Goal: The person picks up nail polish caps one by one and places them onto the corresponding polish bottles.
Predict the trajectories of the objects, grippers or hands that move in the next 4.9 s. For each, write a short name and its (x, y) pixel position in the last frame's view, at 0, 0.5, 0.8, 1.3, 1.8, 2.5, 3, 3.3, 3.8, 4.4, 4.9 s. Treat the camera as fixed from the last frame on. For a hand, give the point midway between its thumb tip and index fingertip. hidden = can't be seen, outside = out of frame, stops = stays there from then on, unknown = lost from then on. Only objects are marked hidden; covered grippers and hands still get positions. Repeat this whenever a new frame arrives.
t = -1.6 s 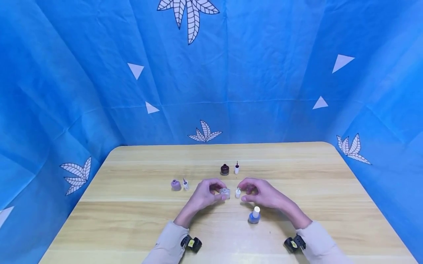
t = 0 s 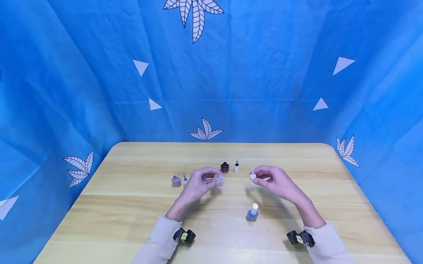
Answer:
clear nail polish bottle: (219, 180) (221, 172) (221, 168) (223, 166) (223, 163) (224, 163) (227, 163) (227, 163) (229, 165) (231, 166) (233, 168)
white cap with clear brush: (253, 177) (263, 168) (267, 164) (271, 162) (271, 159) (267, 160) (263, 160) (260, 160) (257, 162) (255, 163) (251, 166)
left hand: (218, 180) (218, 172) (219, 166) (221, 164) (219, 160) (221, 159) (225, 161) (224, 162) (226, 163) (229, 165) (231, 166)
right hand: (250, 179) (260, 169) (264, 165) (266, 163) (269, 161) (268, 161) (262, 163) (261, 163) (259, 165) (256, 166) (252, 167)

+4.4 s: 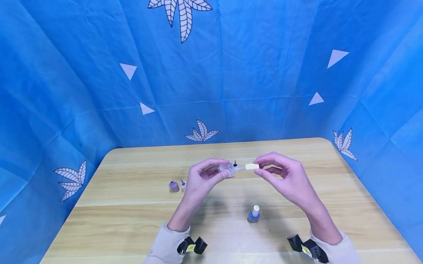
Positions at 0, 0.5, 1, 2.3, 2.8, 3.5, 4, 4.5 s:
white cap with clear brush: (252, 166) (248, 169) (245, 172) (245, 173) stops
right hand: (253, 169) (249, 171) (246, 173) (247, 174) (247, 174) (247, 177) (249, 173) (246, 179)

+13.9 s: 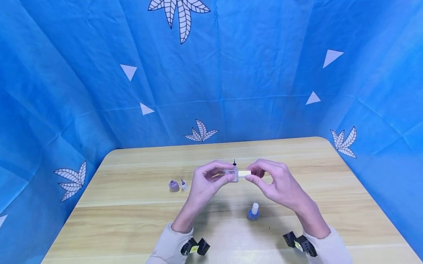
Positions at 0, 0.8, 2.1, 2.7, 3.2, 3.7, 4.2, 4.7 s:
clear nail polish bottle: (231, 175) (232, 175) (235, 190) (236, 203) (239, 213) (239, 217) stops
white cap with clear brush: (245, 173) (244, 174) (242, 182) (241, 197) (241, 206) (241, 210) stops
left hand: (231, 173) (232, 174) (231, 188) (232, 204) (233, 215) (233, 219) stops
right hand: (245, 177) (245, 177) (243, 185) (238, 200) (238, 209) (239, 214) (239, 214) (240, 209)

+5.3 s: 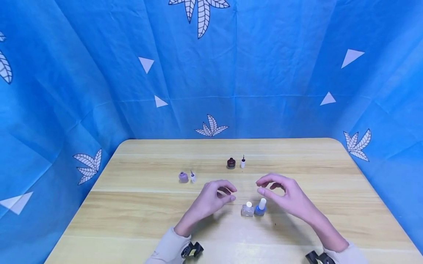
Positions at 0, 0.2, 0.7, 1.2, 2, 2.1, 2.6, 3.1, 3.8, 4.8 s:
white cap with dark red brush: (243, 164) (243, 164) (243, 164) (243, 164) (243, 164) (243, 164) (243, 164) (246, 164) (255, 163) (271, 156)
left hand: (233, 195) (228, 182) (228, 165) (228, 161) (229, 161) (229, 162) (230, 165) (231, 165) (229, 166) (232, 159)
right hand: (256, 187) (259, 177) (258, 165) (253, 161) (245, 162) (244, 163) (241, 164) (243, 164) (252, 163) (267, 157)

